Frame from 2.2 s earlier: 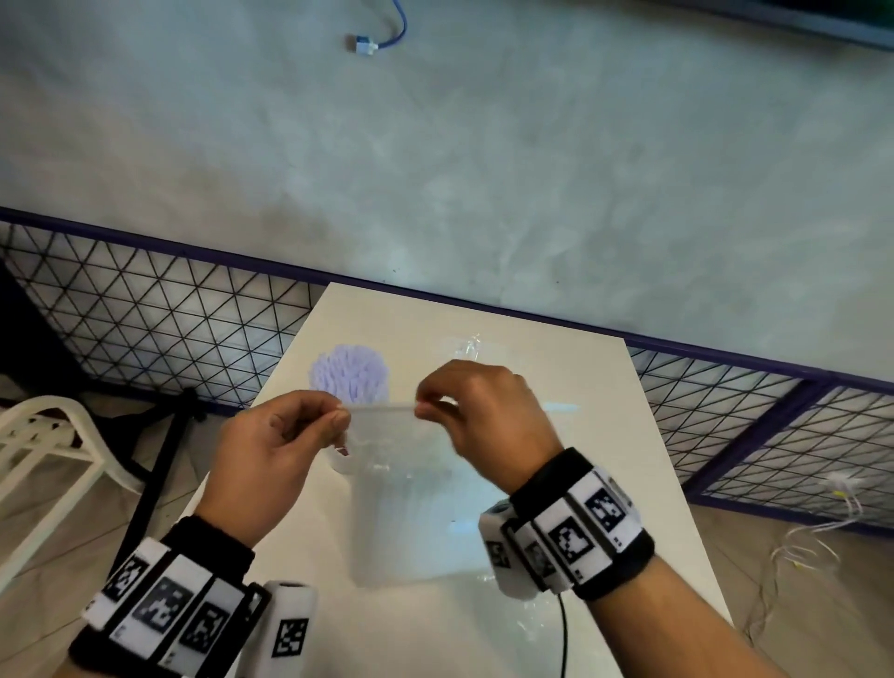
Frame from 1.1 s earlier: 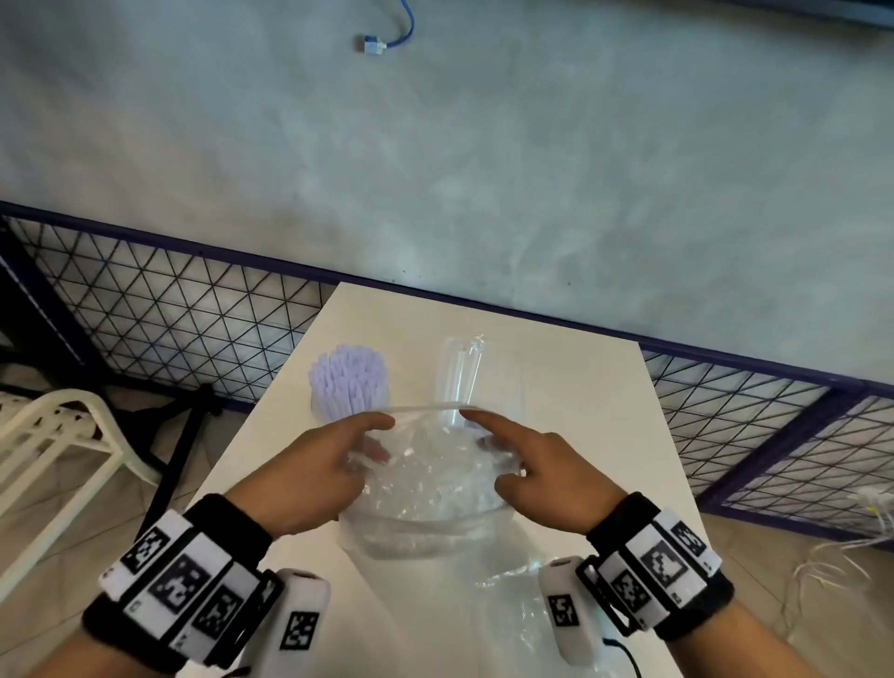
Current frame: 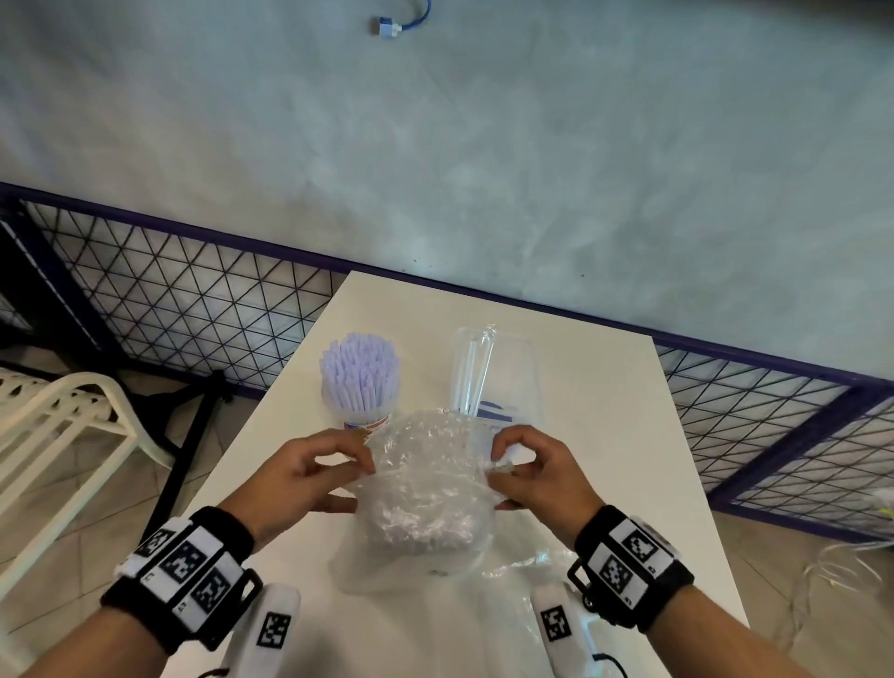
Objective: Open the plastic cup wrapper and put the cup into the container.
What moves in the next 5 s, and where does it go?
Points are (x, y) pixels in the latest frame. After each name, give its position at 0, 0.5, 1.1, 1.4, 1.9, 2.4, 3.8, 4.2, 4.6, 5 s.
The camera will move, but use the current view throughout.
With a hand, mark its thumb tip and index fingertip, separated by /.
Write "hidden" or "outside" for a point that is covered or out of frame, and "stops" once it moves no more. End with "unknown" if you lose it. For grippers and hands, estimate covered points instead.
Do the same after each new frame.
clear plastic bag of wrapped straws: (426, 496) (424, 492) (424, 482) (420, 480) (418, 486) (422, 486) (421, 493) (402, 494) (398, 495) (393, 485)
left hand: (368, 474)/(370, 469) (392, 553)/(376, 508) (392, 507)/(393, 501) (386, 507)/(364, 533) (384, 546)/(369, 488) (392, 539)/(387, 429) (412, 575)/(397, 466) (399, 591)/(372, 484) (386, 588)/(367, 470) (388, 565)/(367, 491)
right hand: (487, 480)/(490, 463) (475, 537)/(507, 505) (476, 520)/(473, 493) (461, 524)/(476, 532) (486, 511)/(479, 514) (494, 458)/(467, 428) (424, 581)/(438, 469) (415, 575)/(425, 473) (408, 576)/(418, 477) (407, 549)/(441, 439)

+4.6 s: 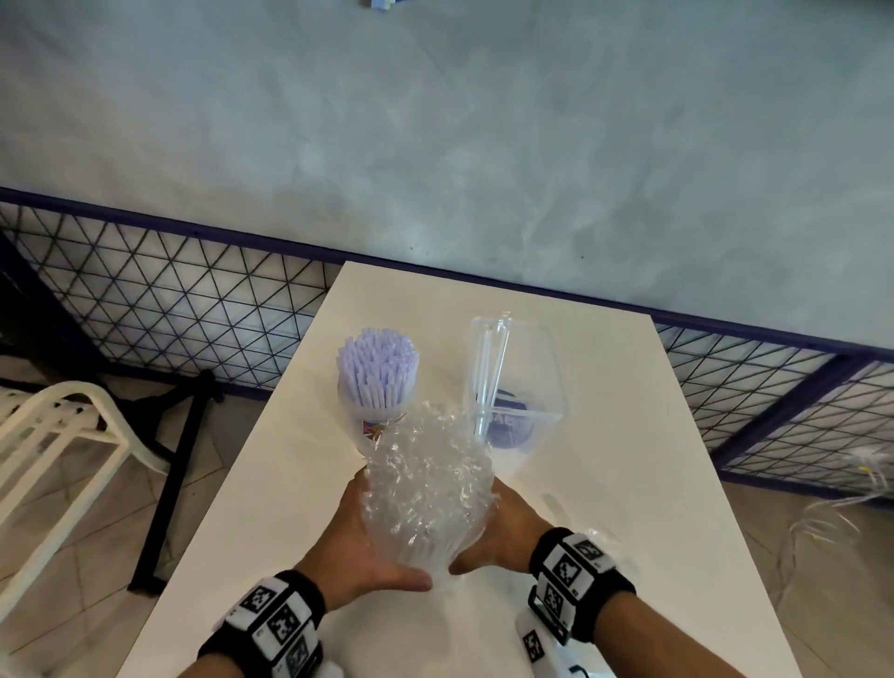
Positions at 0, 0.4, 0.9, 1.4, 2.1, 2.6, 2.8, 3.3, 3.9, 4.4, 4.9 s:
clear plastic bag of wrapped straws: (429, 492) (421, 482) (426, 479) (417, 478) (419, 481) (423, 478) stops
bunch of clear wrapped straws: hidden hidden hidden (547, 464) (642, 350) (547, 347) (532, 377) (533, 377) (533, 377) (533, 377) hidden
bunch of clear wrapped straws: hidden hidden hidden hidden hidden hidden hidden hidden hidden (486, 431) (496, 411)
left hand: (429, 587)/(393, 468) (425, 563)/(393, 489) (434, 553)/(390, 497) (435, 549)/(392, 495) (435, 554)/(384, 478) (436, 551)/(381, 478) (436, 555)/(385, 481) (436, 554)/(386, 475) stops
right hand: (446, 572)/(444, 471) (450, 547)/(474, 434) (463, 519)/(476, 445) (481, 485)/(485, 441) (546, 303)/(555, 296) (509, 298)/(532, 294) (500, 330)/(536, 302) (528, 347)/(503, 342) (470, 491)/(457, 426) (480, 455)/(476, 417) (480, 434)/(481, 405)

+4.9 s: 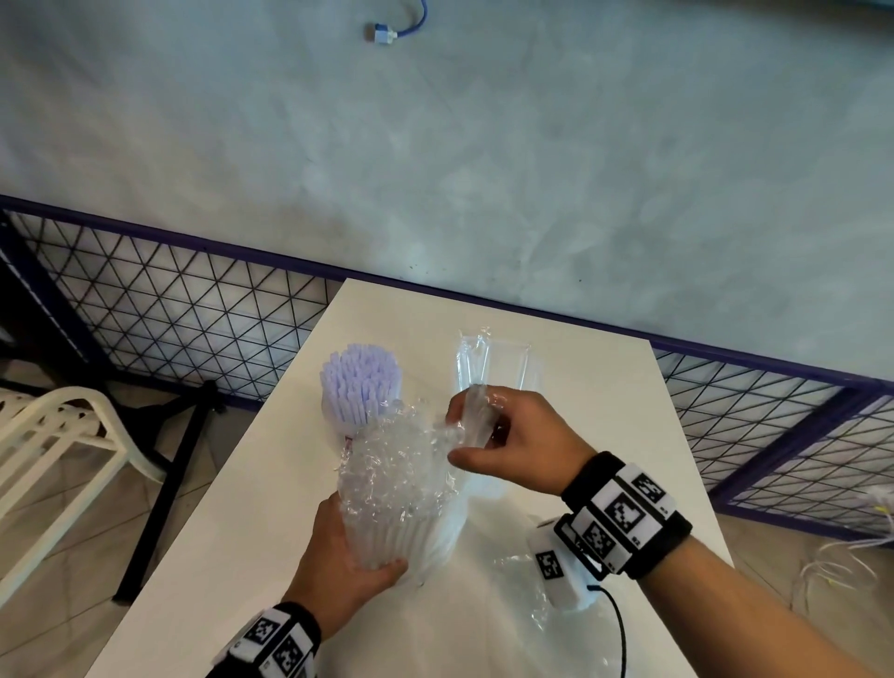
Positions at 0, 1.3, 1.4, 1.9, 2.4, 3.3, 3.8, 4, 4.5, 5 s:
bunch of clear wrapped straws: (471, 431) (453, 434) (452, 431) (529, 301) (509, 364) (495, 400) (495, 400) hidden hidden hidden
right hand: (450, 453)/(451, 424) (419, 476)/(426, 437) (419, 464)/(429, 435) (514, 262)/(529, 250) (490, 331)/(507, 296) (483, 343)/(471, 315) (482, 351)/(478, 336) (480, 359)/(492, 363) (512, 382)/(502, 365) (506, 352)/(480, 354)

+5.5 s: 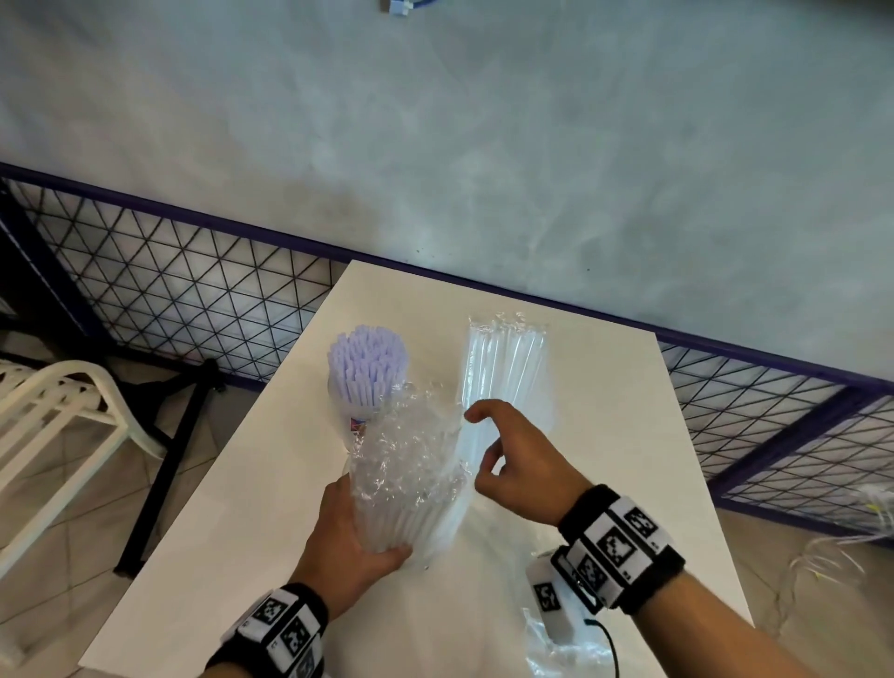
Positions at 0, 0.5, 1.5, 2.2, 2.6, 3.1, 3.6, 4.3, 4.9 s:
clear plastic bag of wrapped straws: (407, 478) (401, 482) (393, 480) (396, 478) (395, 481) (403, 481) (403, 484) (404, 482) (387, 488)
bunch of clear wrapped straws: hidden (454, 476) (466, 468) (463, 458) (472, 443) (567, 271) (526, 376) (511, 400) hidden
left hand: (413, 554)/(375, 472) (411, 554)/(373, 473) (409, 555)/(365, 477) (410, 556)/(370, 477) (410, 557)/(367, 480) (411, 559)/(369, 483) (408, 561)/(371, 486) (410, 562)/(375, 482) (396, 565)/(368, 496)
right hand: (478, 474)/(460, 417) (448, 495)/(435, 455) (447, 479)/(453, 467) (443, 461)/(445, 436) (470, 404)/(478, 389) (569, 219)/(583, 213) (507, 333)/(538, 260) (494, 382)/(494, 318) (454, 467)/(446, 407)

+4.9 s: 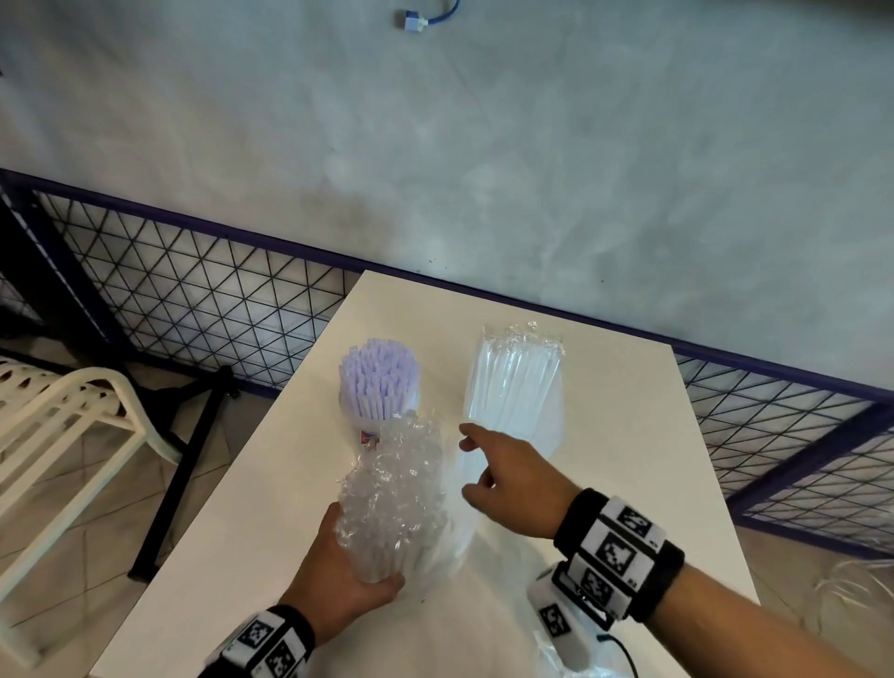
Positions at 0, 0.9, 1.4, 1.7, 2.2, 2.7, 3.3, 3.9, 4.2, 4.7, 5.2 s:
bunch of clear wrapped straws: hidden (469, 492) (465, 480) (481, 457) (571, 320) (525, 398) (525, 398) hidden hidden hidden hidden
left hand: (405, 584)/(377, 511) (404, 584)/(375, 511) (402, 580)/(366, 549) (411, 582)/(372, 539) (407, 577)/(365, 554) (403, 585)/(377, 512) (402, 577)/(364, 562) (406, 581)/(378, 502) (408, 579)/(378, 498) (409, 580)/(377, 500) (406, 583)/(379, 508)
right hand: (465, 485)/(458, 423) (440, 515)/(445, 490) (438, 506)/(448, 492) (467, 456)/(464, 439) (556, 297)/(566, 289) (515, 379)/(540, 307) (525, 393)/(531, 329) (507, 373)/(488, 348) (450, 550)/(431, 467) (440, 537)/(445, 524) (437, 547)/(438, 521)

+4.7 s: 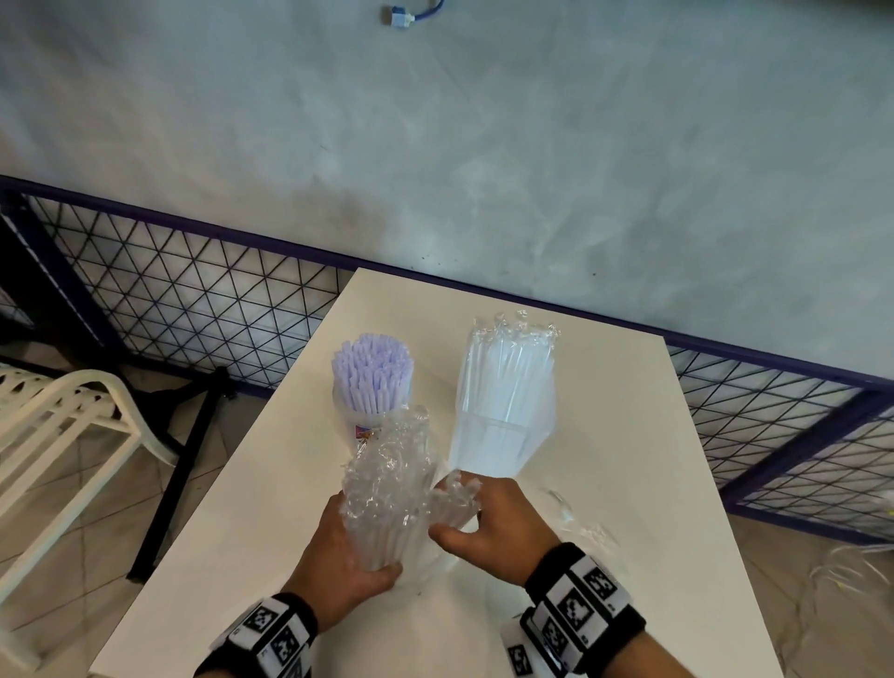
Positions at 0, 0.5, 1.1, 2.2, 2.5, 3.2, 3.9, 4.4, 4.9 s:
bunch of clear wrapped straws: (453, 506) (455, 516) (461, 500) (588, 290) (523, 361) (499, 383) (499, 383) hidden hidden
right hand: (433, 526)/(438, 513) (430, 536)/(431, 510) (426, 512)/(436, 491) (558, 281)/(575, 265) (506, 366)/(553, 328) (472, 354)/(484, 275) (484, 374)/(491, 311) (491, 346)/(486, 340) (485, 353)/(459, 331)

